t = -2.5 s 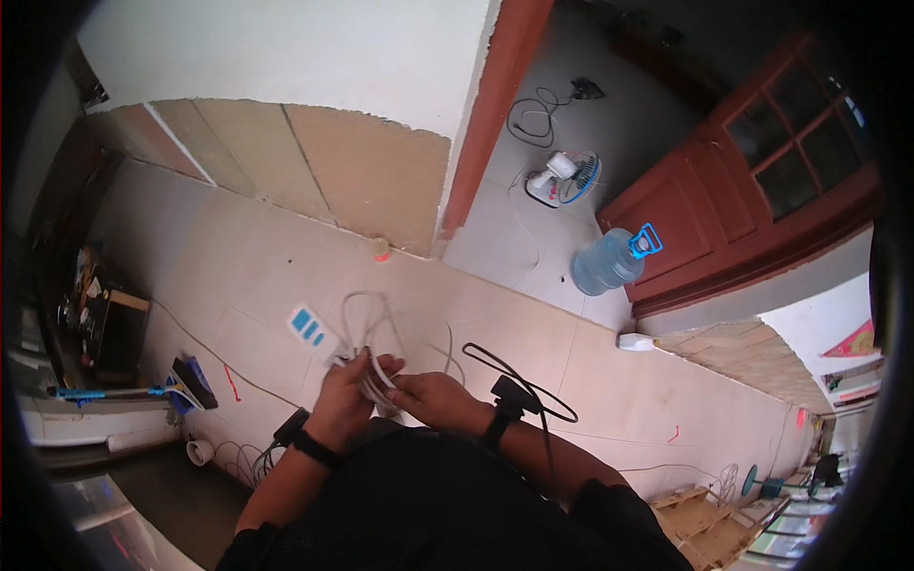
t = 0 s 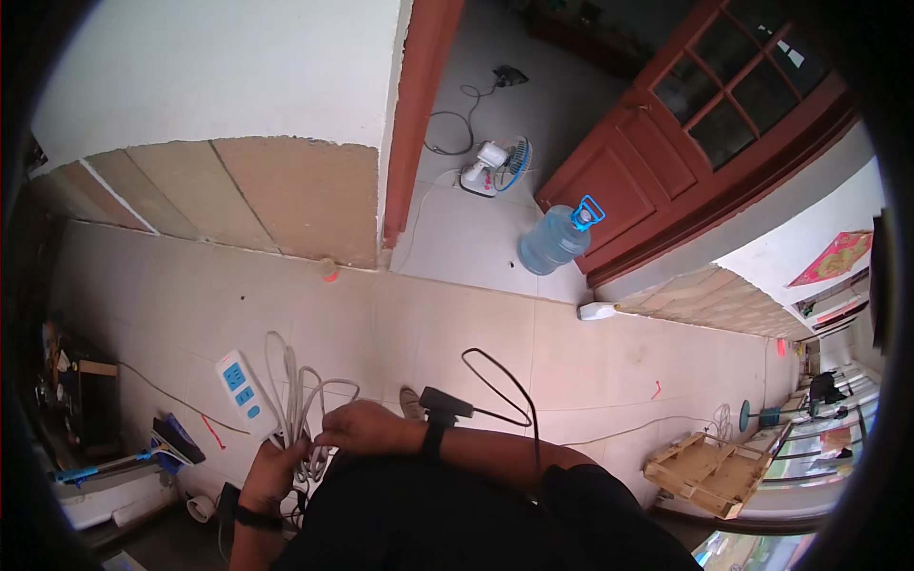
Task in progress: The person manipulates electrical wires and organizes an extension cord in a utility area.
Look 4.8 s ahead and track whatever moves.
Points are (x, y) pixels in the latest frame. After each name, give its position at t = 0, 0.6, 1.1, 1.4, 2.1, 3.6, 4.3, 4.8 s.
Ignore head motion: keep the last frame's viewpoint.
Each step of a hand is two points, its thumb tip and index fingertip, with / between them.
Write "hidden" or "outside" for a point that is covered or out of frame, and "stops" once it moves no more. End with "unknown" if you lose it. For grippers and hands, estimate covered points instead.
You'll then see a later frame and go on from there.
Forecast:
white and blue power strip with long white cord: (246, 395) (115, 467) (107, 490) (150, 428) (175, 345) (445, 58) (442, 69) (449, 83)
left hand: (304, 439)/(310, 443) (146, 482)/(145, 464) (127, 481)/(139, 488) (193, 463)/(187, 441) (226, 370)/(229, 348) (468, 70)/(472, 70) (448, 92)/(454, 96) (464, 91)/(474, 94)
right hand: (318, 438)/(336, 433) (325, 413)/(332, 404) (278, 435)/(286, 439) (227, 467)/(240, 475) (347, 395)/(353, 389) (524, 137)/(520, 143) (540, 161)/(534, 161) (522, 172)/(516, 178)

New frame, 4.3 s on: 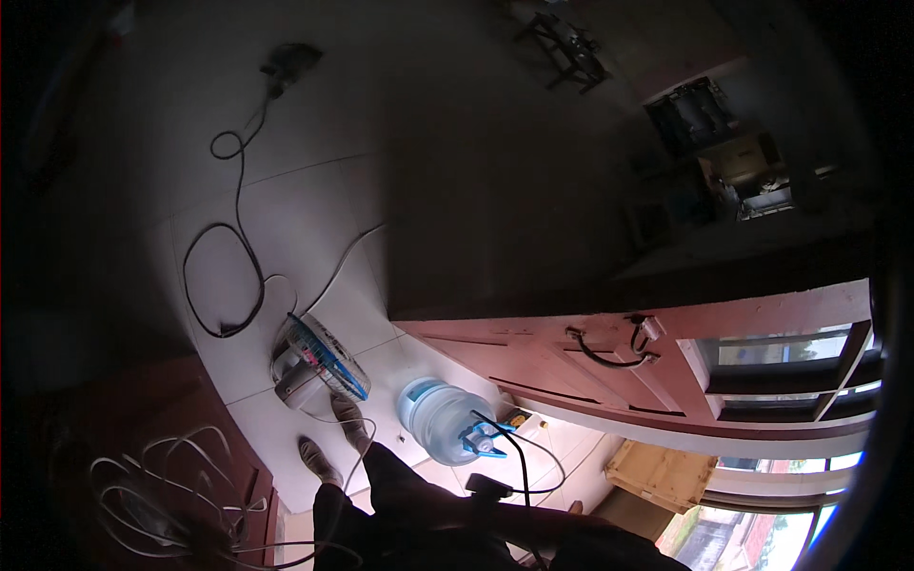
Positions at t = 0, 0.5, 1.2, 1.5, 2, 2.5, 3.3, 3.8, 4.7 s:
white and blue power strip with long white cord: (150, 514) (173, 502) outside outside hidden outside hidden hidden hidden
left hand: (197, 535)/(201, 513) (210, 529)/(218, 510) outside outside outside outside unknown
right hand: (394, 516)/(383, 507) (378, 537)/(373, 534) outside outside outside outside outside unknown

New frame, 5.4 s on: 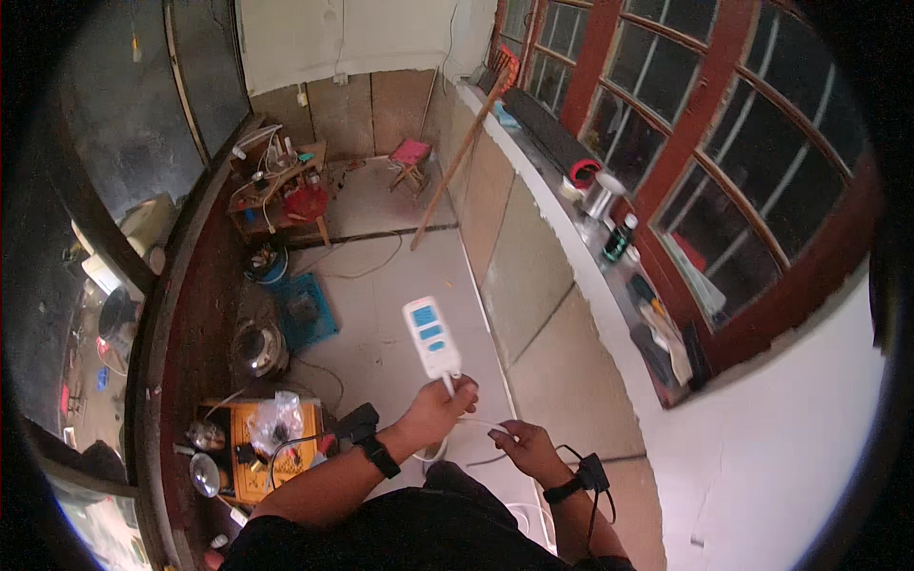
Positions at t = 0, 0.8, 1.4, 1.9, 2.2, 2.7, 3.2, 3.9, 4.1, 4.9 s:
white and blue power strip with long white cord: (431, 337) (313, 146) (399, 88) (409, 105) (402, 103) (391, 99) (430, 104) (433, 102) (429, 101) (420, 96)
yellow plug on a beige cable: hidden (314, 96) (314, 96) (314, 96) (314, 96) (314, 96) (314, 96) (314, 96) (347, 100) (406, 84)
left hand: (471, 387)/(473, 396) (335, 126)/(344, 129) (427, 87)/(435, 97) (414, 89)/(413, 90) (391, 126)/(393, 131) (400, 103)/(402, 107) (423, 127)/(423, 128) (334, 98)/(321, 93) (354, 94)/(348, 93) (407, 88)/(406, 75)
right hand: (493, 438)/(496, 431) (541, 345)/(552, 354) (440, 164)/(449, 157) (426, 153)/(429, 163) (447, 159)/(451, 163) (432, 155)/(436, 161) (441, 96)/(420, 102) (447, 94)/(429, 97) (441, 94)/(424, 98) (433, 89)/(417, 94)

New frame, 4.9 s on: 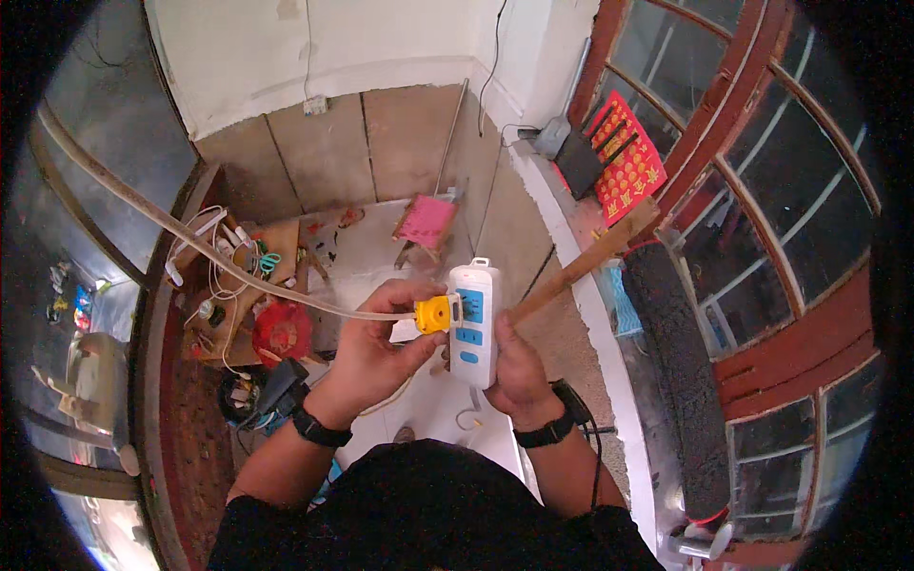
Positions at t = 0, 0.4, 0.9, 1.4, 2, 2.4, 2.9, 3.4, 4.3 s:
white and blue power strip with long white cord: (471, 324) (470, 327) (491, 323) (587, 303) (731, 157) (724, 133) (728, 130) (722, 132) (620, 234)
yellow plug on a beige cable: (434, 314) (484, 318) (546, 312) (574, 294) (605, 243) (568, 158) (541, 112) (459, 121) (296, 229)
left hand: (440, 343)/(432, 293) (442, 341)/(437, 299) (461, 333)/(458, 290) (478, 316)/(472, 274) (505, 270)/(496, 232) (506, 217)/(496, 183) (505, 174)/(501, 148) (450, 155)/(438, 142) (489, 213)/(479, 180)
right hand: (507, 310)/(460, 304) (499, 315)/(459, 307) (512, 310)/(483, 298) (615, 292)/(580, 285) (748, 149)/(731, 145) (736, 124)/(722, 125) (743, 127)/(730, 129) (744, 130)/(718, 126) (643, 224)/(620, 228)

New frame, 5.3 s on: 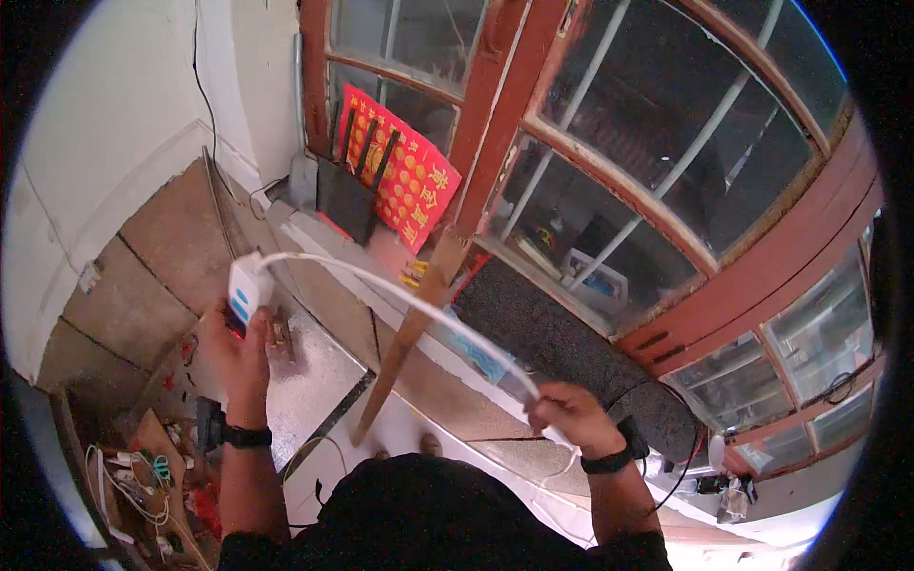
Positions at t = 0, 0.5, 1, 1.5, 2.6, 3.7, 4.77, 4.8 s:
white and blue power strip with long white cord: (249, 294) (434, 423) (395, 403) (433, 445) (528, 401) (585, 369) (574, 350) (575, 349)
left hand: (265, 316)/(236, 289) (398, 398)/(392, 347) (360, 265)/(389, 278) (497, 280)/(526, 287) (563, 166)/(584, 191) (581, 101)/(575, 112) (539, 37)/(560, 56) (538, 37)/(562, 55)
right hand: (537, 406)/(528, 411) (577, 322)/(547, 315) (546, 370)/(531, 383) (640, 234)/(565, 213) (574, 308)/(547, 317) (626, 298)/(637, 269) (608, 263)/(618, 234) (609, 262)/(620, 235)

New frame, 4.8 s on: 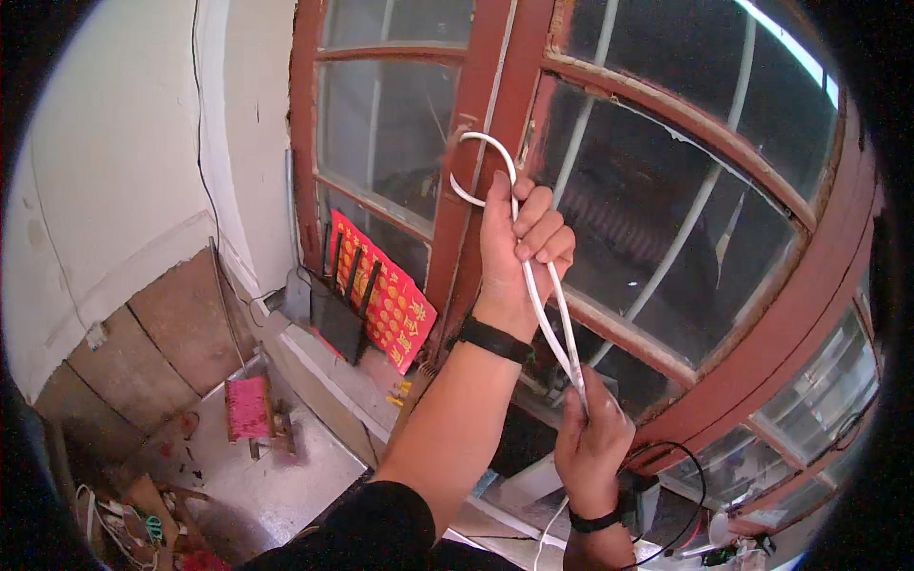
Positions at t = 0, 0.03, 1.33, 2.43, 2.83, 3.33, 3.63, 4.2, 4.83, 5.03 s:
white and blue power strip with long white cord: (527, 485) (528, 485) (504, 457) (555, 443) (486, 260) (463, 250) (396, 289) (401, 358) (287, 450) (333, 487)
left hand: (497, 176)/(515, 199) (497, 175)/(517, 198) (427, 158)/(419, 148) (392, 329)/(394, 301) (401, 336)/(408, 319) (426, 348)/(432, 313) (413, 341)/(417, 309) (398, 331)/(387, 304) (311, 407)/(299, 401) (339, 449)/(328, 441)
right hand: (571, 397)/(581, 370) (572, 396)/(582, 370) (582, 330)/(564, 318) (618, 308)/(593, 321) (629, 197)/(602, 196) (608, 200)/(586, 193) (494, 236)/(471, 238) (406, 304)/(407, 298) (444, 279)/(452, 267) (431, 279)/(444, 262)

